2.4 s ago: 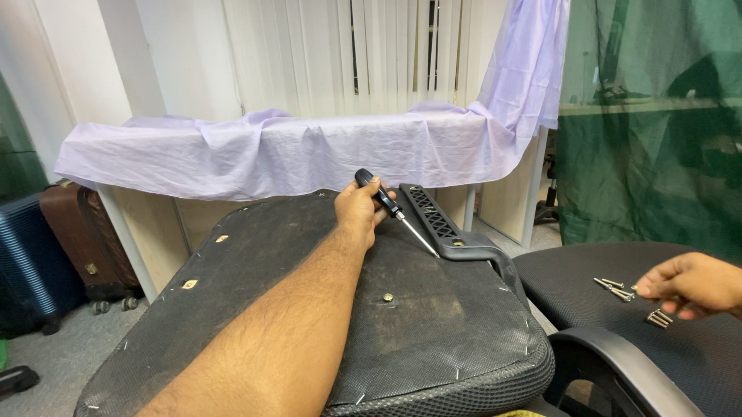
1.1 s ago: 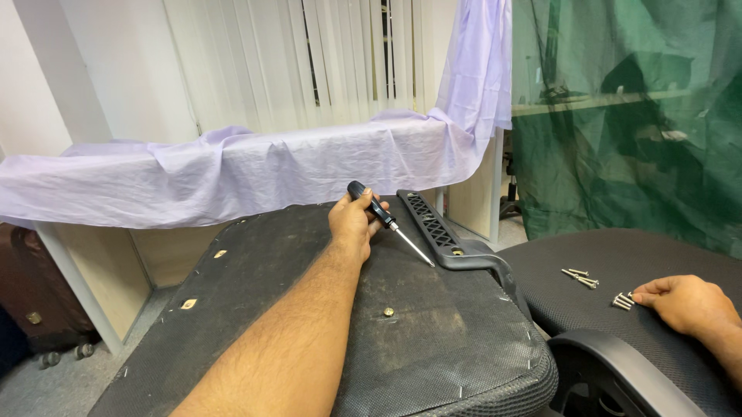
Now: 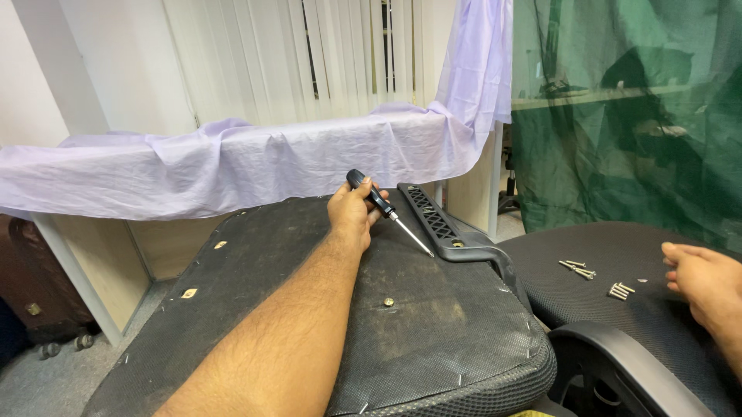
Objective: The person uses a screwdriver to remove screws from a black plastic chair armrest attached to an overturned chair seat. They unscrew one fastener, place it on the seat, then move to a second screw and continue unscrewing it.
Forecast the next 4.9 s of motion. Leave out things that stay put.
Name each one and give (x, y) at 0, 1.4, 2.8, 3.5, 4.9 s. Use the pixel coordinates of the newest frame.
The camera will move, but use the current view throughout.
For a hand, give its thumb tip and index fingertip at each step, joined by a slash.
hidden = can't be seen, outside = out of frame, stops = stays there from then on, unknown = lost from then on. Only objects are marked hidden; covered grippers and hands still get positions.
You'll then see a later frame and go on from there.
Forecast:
black-handled screwdriver: (387, 210) (364, 209) (364, 203) (372, 218) (374, 219)
brass-tinted screw: (388, 302) (388, 302) (388, 302) (376, 311) (374, 309)
left hand: (367, 180)/(370, 180) (344, 174)/(345, 185) (353, 127)/(363, 122) (360, 167)/(372, 146) (358, 171)/(375, 153)
right hand: (665, 245)/(667, 248) (437, 204)/(433, 207) (367, 212)/(354, 232) (372, 227)/(357, 236) (377, 223)/(359, 235)

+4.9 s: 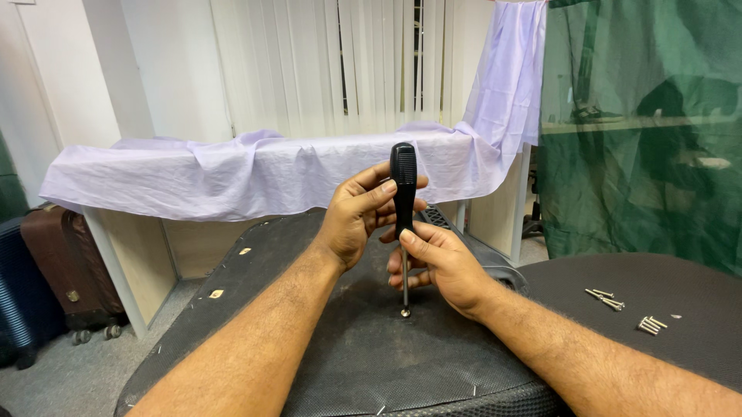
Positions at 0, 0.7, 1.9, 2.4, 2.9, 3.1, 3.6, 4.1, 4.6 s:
left hand: (392, 181)/(408, 165) (393, 184)/(410, 178) (396, 190)/(407, 177) (394, 189)/(407, 184) (386, 183)/(410, 176) (389, 186)/(413, 183) (391, 183)/(408, 188) (393, 185)/(406, 187) (399, 187)/(409, 177)
right hand: (406, 231)/(387, 242) (406, 231)/(391, 238) (403, 233)/(391, 239) (409, 231)/(392, 236) (407, 231)/(396, 235) (408, 231)/(395, 239) (406, 232)/(396, 230) stops

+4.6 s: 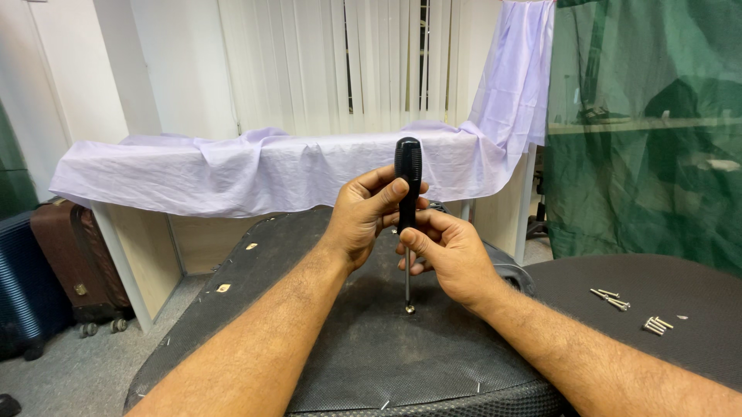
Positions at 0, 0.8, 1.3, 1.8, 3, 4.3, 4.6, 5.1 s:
left hand: (404, 181)/(413, 171) (404, 184)/(411, 178) (386, 175)/(413, 168) (395, 177)/(411, 175) (405, 191)/(412, 171) (403, 190)/(408, 176) (392, 180)/(415, 178) (402, 189)/(409, 174)

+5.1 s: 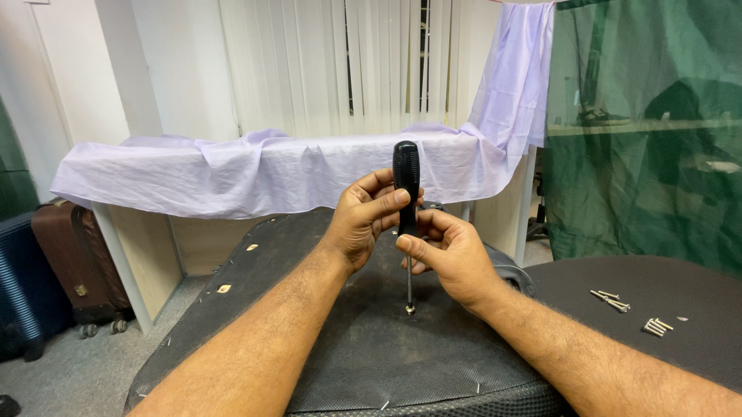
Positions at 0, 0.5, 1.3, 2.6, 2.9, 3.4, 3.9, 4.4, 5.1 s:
right hand: (403, 239)/(400, 226) (412, 230)/(397, 226) (414, 230)/(396, 226) (417, 225)/(398, 223) (406, 234)/(401, 219) (417, 227)/(402, 220) stops

